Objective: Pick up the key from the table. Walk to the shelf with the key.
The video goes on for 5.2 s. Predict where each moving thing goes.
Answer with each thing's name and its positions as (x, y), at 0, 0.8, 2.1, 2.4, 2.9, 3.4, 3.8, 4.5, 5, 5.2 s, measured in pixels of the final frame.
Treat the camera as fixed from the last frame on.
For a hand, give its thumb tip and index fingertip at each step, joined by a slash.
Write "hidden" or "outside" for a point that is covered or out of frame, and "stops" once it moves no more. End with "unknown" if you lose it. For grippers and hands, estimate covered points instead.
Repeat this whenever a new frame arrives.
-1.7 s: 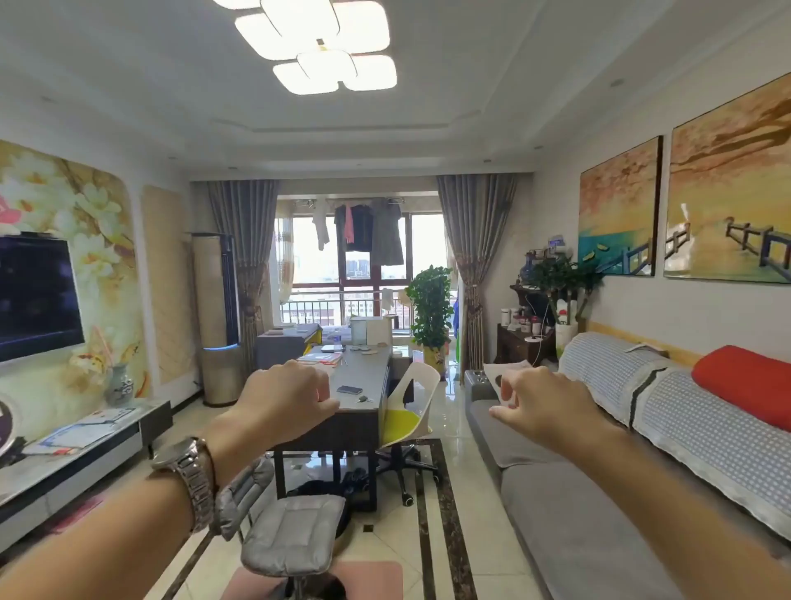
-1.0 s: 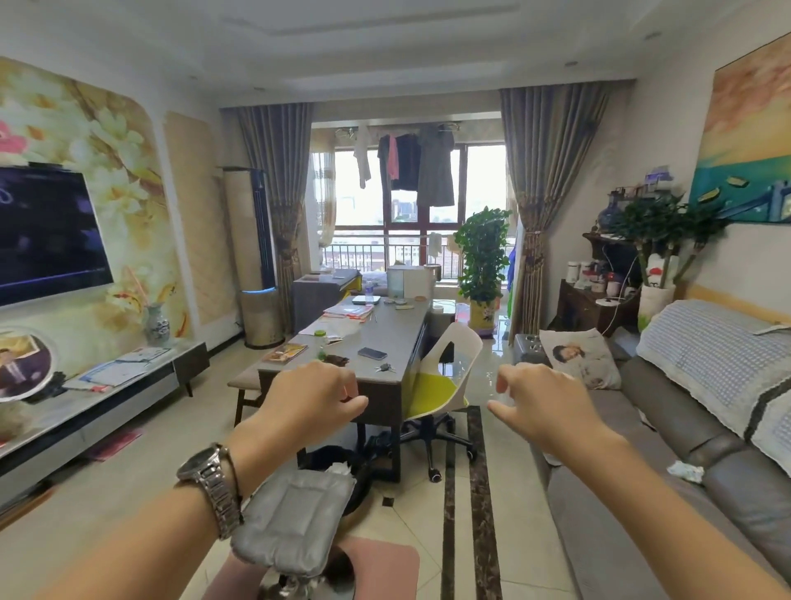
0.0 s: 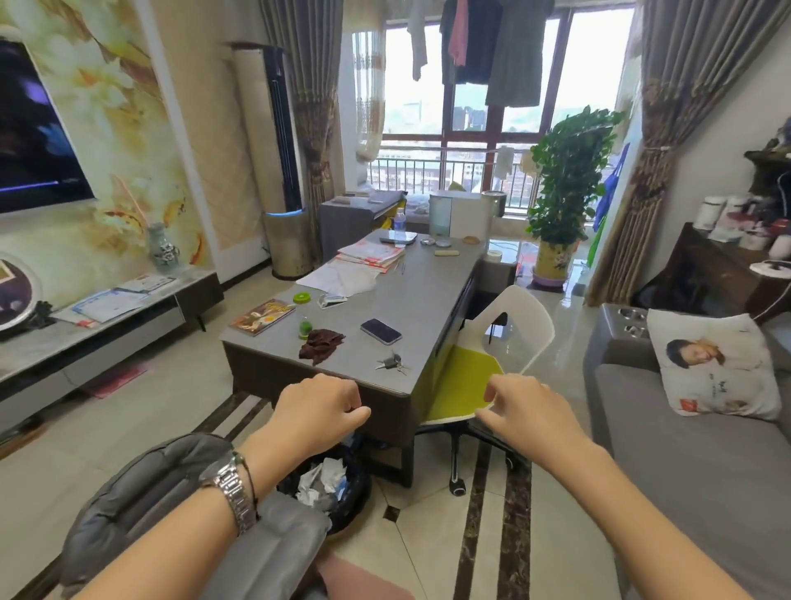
bunch of keys with black heads: (392, 362) (392, 362) (391, 358) (396, 343) (407, 311) (482, 318) (670, 434) hidden hidden hidden
left hand: (374, 401)/(359, 402) (372, 353)/(371, 354) (380, 382)/(381, 376) (377, 369)/(378, 366) (401, 306)/(401, 305) (482, 310)/(483, 309) (678, 413)/(684, 415) unknown
right hand: (476, 402)/(485, 395) (404, 350)/(406, 347) (399, 356)/(399, 358) (402, 338)/(401, 342) (410, 304)/(411, 307) (487, 309)/(487, 311) (691, 433)/(690, 436) unknown

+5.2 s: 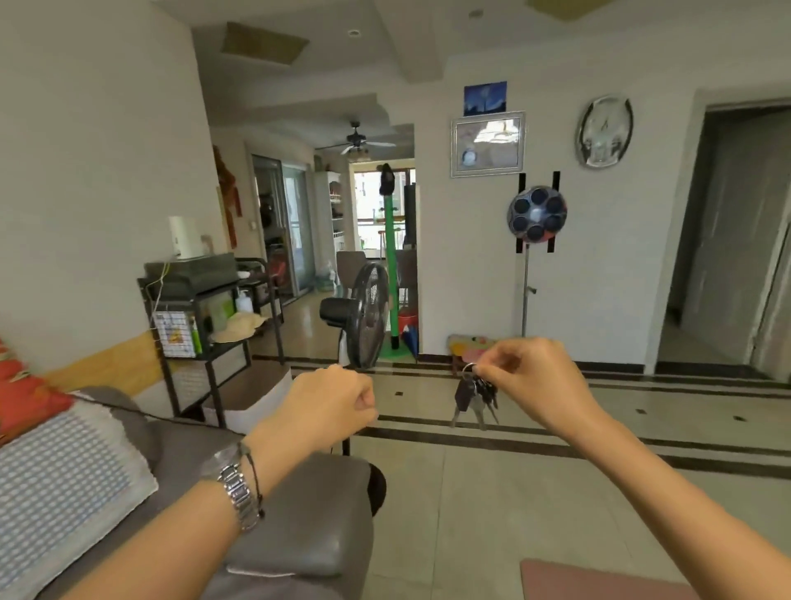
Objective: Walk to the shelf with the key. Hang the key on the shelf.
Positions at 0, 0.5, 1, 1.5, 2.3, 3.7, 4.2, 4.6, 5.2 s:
bunch of keys with black heads: (475, 395) (490, 303) (498, 254) (493, 240) (414, 239) (299, 256) (279, 271) (274, 287) (267, 291)
left hand: (379, 406)/(374, 406) (441, 309)/(437, 312) (466, 260)/(461, 260) (466, 250)/(462, 252) (400, 246)/(397, 247) (294, 264)/(291, 265) (286, 278)/(284, 280) (278, 289)/(273, 284) (273, 294)/(269, 286)
right hand: (474, 367)/(477, 371) (490, 288)/(490, 289) (501, 243)/(500, 246) (495, 234)/(494, 235) (413, 234)/(413, 235) (296, 252)/(294, 253) (277, 268)/(275, 269) (270, 285)/(268, 285) (263, 288)/(260, 289)

